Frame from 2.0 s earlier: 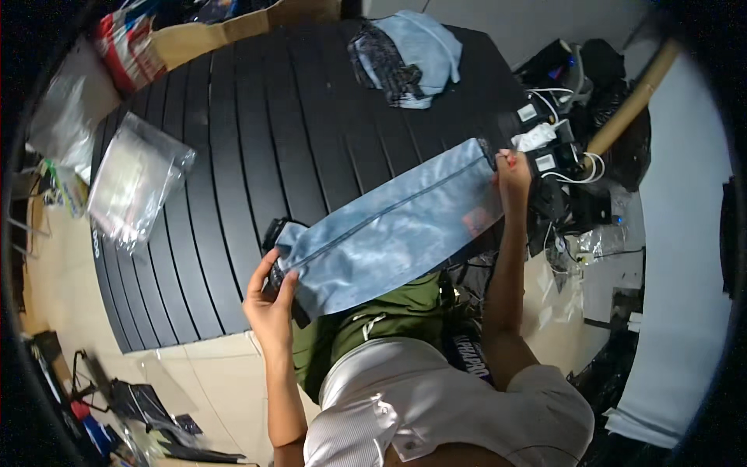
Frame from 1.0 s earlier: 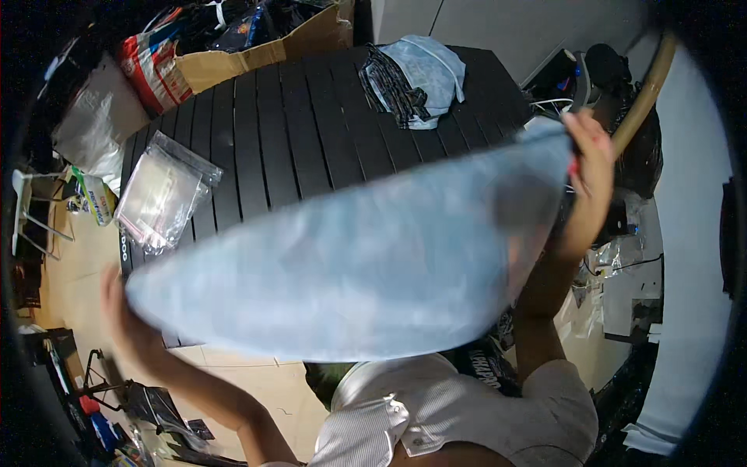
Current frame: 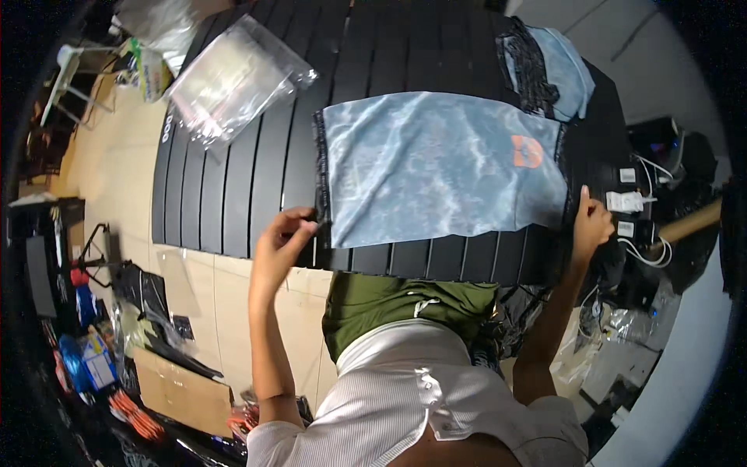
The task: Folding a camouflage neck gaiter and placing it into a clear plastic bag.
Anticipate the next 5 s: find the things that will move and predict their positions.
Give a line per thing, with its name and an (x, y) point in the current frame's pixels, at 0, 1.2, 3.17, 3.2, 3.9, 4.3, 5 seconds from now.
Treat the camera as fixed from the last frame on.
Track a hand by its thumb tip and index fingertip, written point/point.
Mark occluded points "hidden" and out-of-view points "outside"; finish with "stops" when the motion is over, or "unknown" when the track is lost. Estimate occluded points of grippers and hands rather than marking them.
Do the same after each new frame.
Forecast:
camouflage neck gaiter with light blue inside: (441, 169) (446, 202) (455, 188) (455, 187) (454, 197) (440, 195) (439, 198)
left hand: (315, 227)/(312, 214) (315, 190)/(313, 196) (292, 178)/(295, 196) (291, 177)/(293, 195) (289, 205)/(285, 225) (265, 200)/(265, 216) (277, 236)/(276, 238)
right hand: (582, 194)/(593, 207) (576, 202)/(570, 199) (399, 226)/(412, 184) (398, 224)/(410, 184) (576, 218)/(578, 219) (554, 218)/(557, 223) (546, 227)/(554, 232)

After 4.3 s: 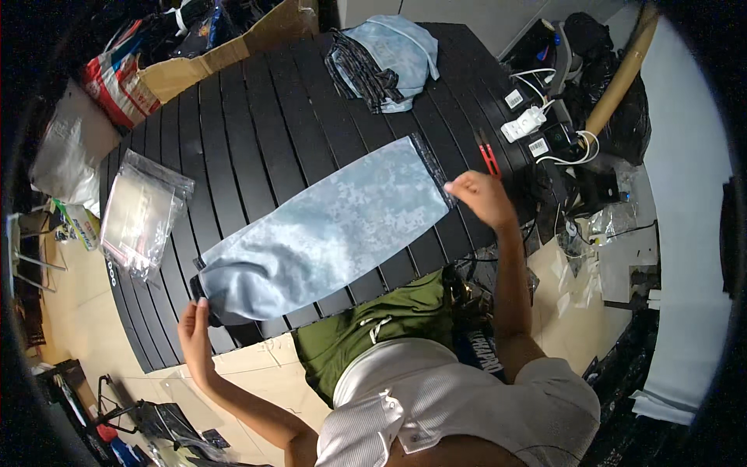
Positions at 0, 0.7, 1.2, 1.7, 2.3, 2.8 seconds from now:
camouflage neck gaiter with light blue inside: (327, 230) (332, 232) (339, 238) (327, 246) (331, 241) (301, 252)
left hand: (199, 302)/(207, 315) (225, 327)/(227, 328) (211, 283)/(215, 278) (213, 296)/(226, 297) (234, 309)/(233, 296) (402, 250)/(379, 217)
right hand: (453, 185)/(461, 187) (452, 198)/(463, 197) (469, 149)/(463, 153) (468, 196)/(461, 150) (481, 192)/(477, 189) (430, 216)/(419, 184)

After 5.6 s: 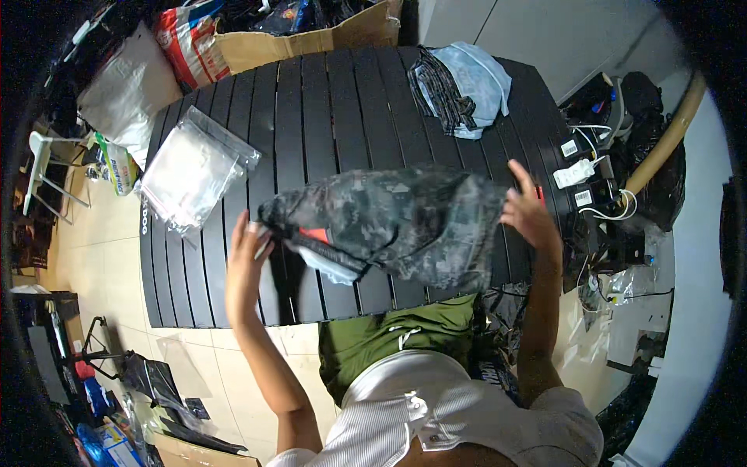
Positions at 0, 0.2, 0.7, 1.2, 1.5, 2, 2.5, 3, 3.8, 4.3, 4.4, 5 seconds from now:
camouflage neck gaiter with light blue inside: (388, 224) (386, 224) (375, 224) (379, 239) (379, 246) (391, 269) (407, 231) (427, 274) (396, 228) (387, 229) (385, 229) (372, 231)
red-handled thread snips: (539, 193) (539, 193) (539, 193) (539, 193) (539, 193) (539, 193) (539, 193) (539, 193) (539, 193) (538, 200) (540, 200) (464, 203)
left hand: (251, 229)/(247, 213) (317, 242)/(268, 226) (271, 263)/(250, 248) (257, 290)/(243, 248) (277, 292)/(250, 268) (263, 290)/(266, 285) (241, 190)/(250, 201) (150, 282)/(168, 252) (287, 289)/(295, 281) (288, 280)/(306, 285) (288, 281)/(306, 283) (314, 290)/(317, 286)
right hand: (514, 197)/(515, 166) (485, 236)/(486, 198) (495, 239)/(492, 209) (510, 220)/(508, 201) (484, 254)/(479, 236) (518, 257)/(514, 238) (545, 182)/(544, 171) (641, 211)/(644, 195) (545, 212)/(546, 205) (538, 197)/(547, 205) (542, 197)/(550, 203) (487, 209)/(471, 207)

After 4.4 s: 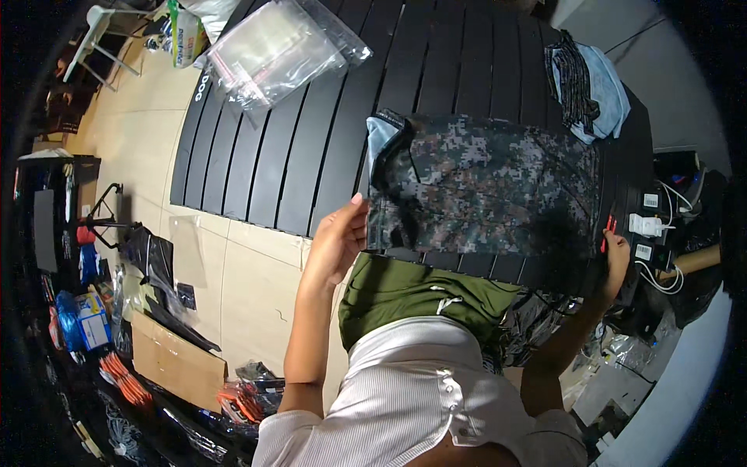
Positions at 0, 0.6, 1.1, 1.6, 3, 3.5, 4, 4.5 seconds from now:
red-handled thread snips: (608, 231) (575, 201) (464, 271) (460, 266) (464, 248) (467, 237) (483, 238) (468, 237)
left hand: (360, 198)/(379, 207) (393, 219)/(397, 216) (415, 230)/(406, 195) (429, 231)/(410, 180) (434, 231)/(427, 194) (437, 234)/(432, 197) (433, 226)/(426, 191) (433, 230)/(427, 189)
right hand: (608, 229)/(611, 239) (579, 215)/(565, 206) (466, 262)/(463, 274) (461, 258)/(459, 271) (453, 256)/(468, 237) (444, 246)/(463, 239) (463, 243)/(479, 238) (446, 247)/(468, 240)

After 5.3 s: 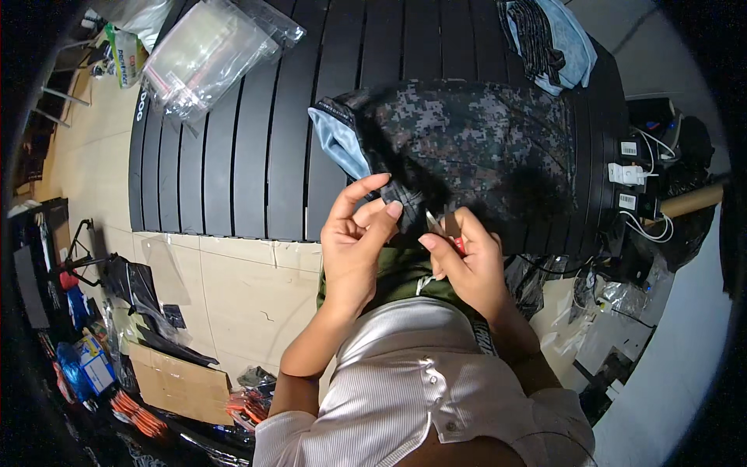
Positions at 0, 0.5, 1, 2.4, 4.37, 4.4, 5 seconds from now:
red-handled thread snips: (448, 237) (441, 250) (440, 251) (465, 239) (434, 268) (434, 269) (431, 263)
left hand: (395, 210)/(382, 177) (398, 219)/(385, 181) (396, 218)/(384, 184) (399, 222)/(389, 187) (388, 233)/(391, 214) stops
right hand: (426, 237)/(437, 238) (416, 241)/(426, 244) (414, 243)/(425, 244) (419, 220)/(423, 202) (420, 250)/(411, 281) (420, 250)/(411, 282) (418, 247)/(404, 269)

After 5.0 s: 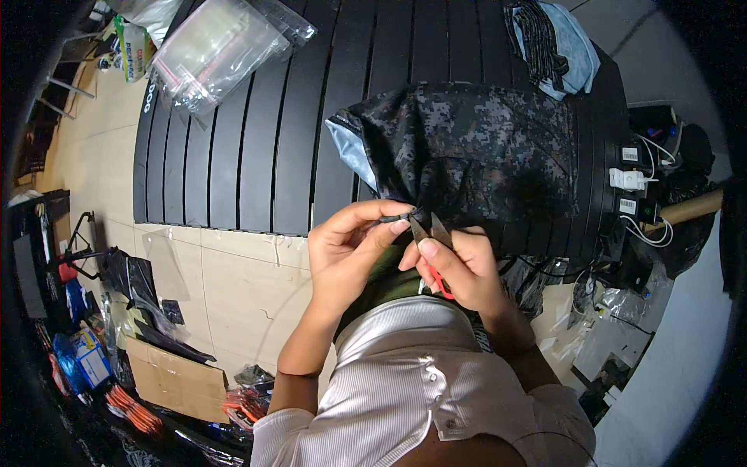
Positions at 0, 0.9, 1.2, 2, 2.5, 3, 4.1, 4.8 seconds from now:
camouflage neck gaiter with light blue inside: (467, 152) (468, 151) (469, 152) (471, 151) (468, 149) (472, 154) (452, 153) (445, 140)
red-handled thread snips: (435, 259) (431, 246) (436, 244) (451, 246) (435, 232) (440, 242) (561, 207) (550, 232)
left hand: (396, 227)/(399, 207) (397, 228)/(402, 211) (406, 230)/(409, 215) (400, 225)/(398, 208) (402, 230)/(406, 216) (414, 240)/(418, 231) (262, 190)/(262, 154) (478, 203)/(495, 183)
right hand: (423, 243)/(409, 265) (434, 255)/(425, 248) (442, 260)/(430, 259) (421, 267)/(440, 244) (415, 247)/(437, 232) (432, 261)/(455, 246) (552, 199)/(560, 200) (539, 230)/(548, 234)

